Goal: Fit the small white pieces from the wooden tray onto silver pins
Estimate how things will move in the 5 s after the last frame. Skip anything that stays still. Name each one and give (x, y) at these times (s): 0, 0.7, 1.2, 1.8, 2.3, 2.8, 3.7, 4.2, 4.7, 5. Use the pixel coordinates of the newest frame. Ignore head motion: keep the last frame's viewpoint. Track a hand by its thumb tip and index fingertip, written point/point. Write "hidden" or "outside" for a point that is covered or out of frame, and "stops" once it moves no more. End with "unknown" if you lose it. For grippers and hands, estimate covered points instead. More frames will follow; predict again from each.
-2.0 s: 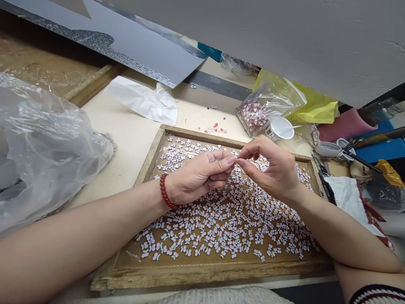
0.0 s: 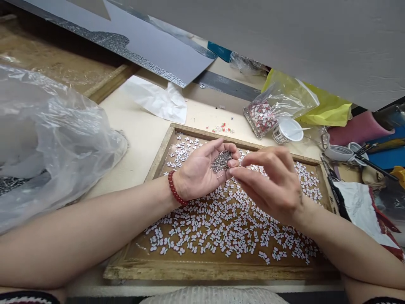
bunch of small silver pins: (221, 161) (225, 167) (226, 162) (223, 166) (223, 169) (225, 171) (231, 177) (232, 179) (231, 179) (226, 178)
left hand: (224, 139)/(233, 148) (236, 149)/(241, 153) (248, 160)/(239, 170) (235, 152)/(242, 153) (238, 152)/(244, 159) (241, 151)/(238, 165) (257, 189)/(239, 191) (259, 191)/(238, 196) (258, 188)/(235, 190) (250, 165)/(246, 184)
right hand: (243, 174)/(234, 174) (238, 158)/(242, 161) (245, 164)/(245, 165) (268, 156)/(267, 158) (260, 159)/(259, 161) (257, 160)/(257, 162) (250, 186)/(244, 185) (250, 191)/(244, 187) (250, 189)/(250, 187) (265, 170)/(265, 170)

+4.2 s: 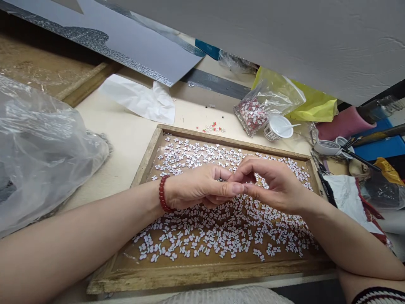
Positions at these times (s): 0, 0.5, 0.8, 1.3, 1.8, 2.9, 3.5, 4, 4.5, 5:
bunch of small silver pins: (221, 180) (221, 179) (216, 179) (214, 163) (212, 173) (216, 167) (215, 168) (212, 173) (213, 173) (213, 164)
left hand: (248, 190)/(229, 196) (248, 187)/(225, 191) (240, 165)/(236, 184) (239, 161)/(226, 171) (230, 145)/(219, 175) (241, 164)/(224, 177) (230, 154)/(235, 165) (232, 152)/(227, 170) (234, 155)/(230, 170) (240, 161)/(228, 172)
right hand: (240, 191)/(234, 187) (240, 189)/(240, 186) (255, 169)/(255, 169) (261, 160)/(260, 161) (255, 158)/(255, 163) (246, 173)/(246, 169) (258, 163)/(256, 166) (254, 163)/(254, 168) (253, 164)/(253, 168) (247, 168)/(246, 169)

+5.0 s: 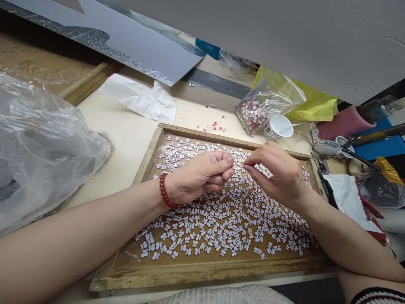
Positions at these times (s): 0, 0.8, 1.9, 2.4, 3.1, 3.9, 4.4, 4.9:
bunch of small silver pins: (215, 162) hidden hidden (216, 166) (219, 170) (224, 175) (222, 179) (222, 179)
left hand: (240, 159)/(229, 171) (234, 151)/(224, 169) (235, 150)/(224, 172) (231, 154)/(236, 157) (235, 149)/(229, 168) (247, 180)/(235, 187) (242, 170)/(245, 180) (238, 161)/(233, 175)
right hand: (248, 166)/(246, 167) (231, 164)/(233, 169) (233, 166)/(232, 168) (266, 163)/(265, 166) (258, 163)/(257, 166) (247, 178)/(248, 178) (260, 163)/(260, 166) (261, 154)/(260, 157)

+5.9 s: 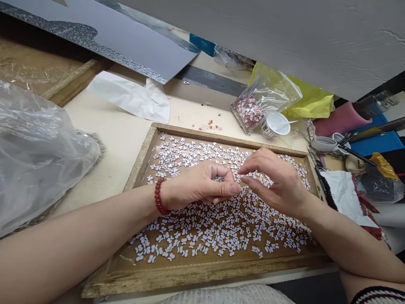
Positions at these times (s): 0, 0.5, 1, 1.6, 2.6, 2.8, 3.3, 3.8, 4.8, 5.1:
bunch of small silver pins: (219, 179) (219, 180) (218, 182) (217, 176) (215, 176) (213, 174) (213, 174) (220, 178) (214, 173) (213, 173)
left hand: (245, 189)/(226, 194) (246, 193)/(225, 195) (247, 197)/(222, 195) (247, 183)/(226, 186) (234, 160)/(226, 179) (233, 159)/(221, 179) (232, 164)/(226, 179) (243, 182)/(237, 192) (233, 160)/(231, 167) (234, 158)/(229, 173)
right hand: (246, 176)/(243, 175) (237, 189)/(238, 188) (237, 191)/(235, 189) (240, 188)/(240, 186) (260, 162)/(259, 165) (258, 161)/(258, 166) (256, 161)/(257, 165) (245, 184)/(246, 182) (258, 163)/(256, 167) (255, 164)/(255, 169)

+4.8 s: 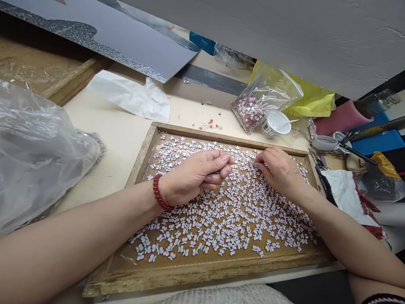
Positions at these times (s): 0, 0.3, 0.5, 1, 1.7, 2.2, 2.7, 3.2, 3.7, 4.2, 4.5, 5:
bunch of small silver pins: (215, 172) (213, 172) (212, 172) (214, 163) (216, 168) (216, 169) (211, 177) (213, 174) (215, 171) (217, 168) (216, 169) (214, 171)
left hand: (233, 159)/(231, 166) (234, 157)/(229, 172) (232, 161)/(234, 167) (236, 162)/(231, 172) (238, 164)/(228, 181) (240, 167)/(229, 184) (231, 153)/(219, 178) (233, 156)/(224, 173) (236, 161)/(221, 175) (240, 169)/(226, 178) (239, 163)/(231, 180) (235, 161)/(232, 174)
right hand: (258, 162)/(257, 166) (255, 163)/(255, 168) (257, 163)/(256, 168) (257, 164)/(257, 166) (238, 174)/(238, 171) (240, 174)/(239, 177) (257, 166)/(257, 169) (251, 165)/(252, 168) (250, 165)/(252, 168) (239, 175)/(237, 175) (248, 171)/(246, 174) (251, 166)/(250, 170)

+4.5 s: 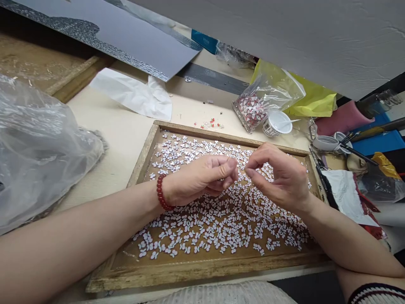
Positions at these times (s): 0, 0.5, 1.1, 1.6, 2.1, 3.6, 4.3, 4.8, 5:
bunch of small silver pins: (218, 167) (216, 169) (214, 172) (214, 168) (213, 165) (243, 204) (250, 214) (247, 200) (250, 201)
left hand: (241, 161)/(233, 179) (237, 159)/(234, 173) (236, 158)/(226, 172) (240, 162)/(230, 176) (228, 150)/(226, 165) (258, 188)/(261, 192) (269, 193)/(268, 203) (272, 202)/(262, 204) (274, 204)/(264, 208)
right hand: (250, 169)/(248, 172) (252, 165)/(251, 169) (250, 165)/(249, 168) (238, 173)/(239, 169) (248, 174)/(247, 174) (257, 214)/(252, 216) (270, 198)/(270, 200) (274, 198)/(273, 198) (279, 201)/(276, 202)

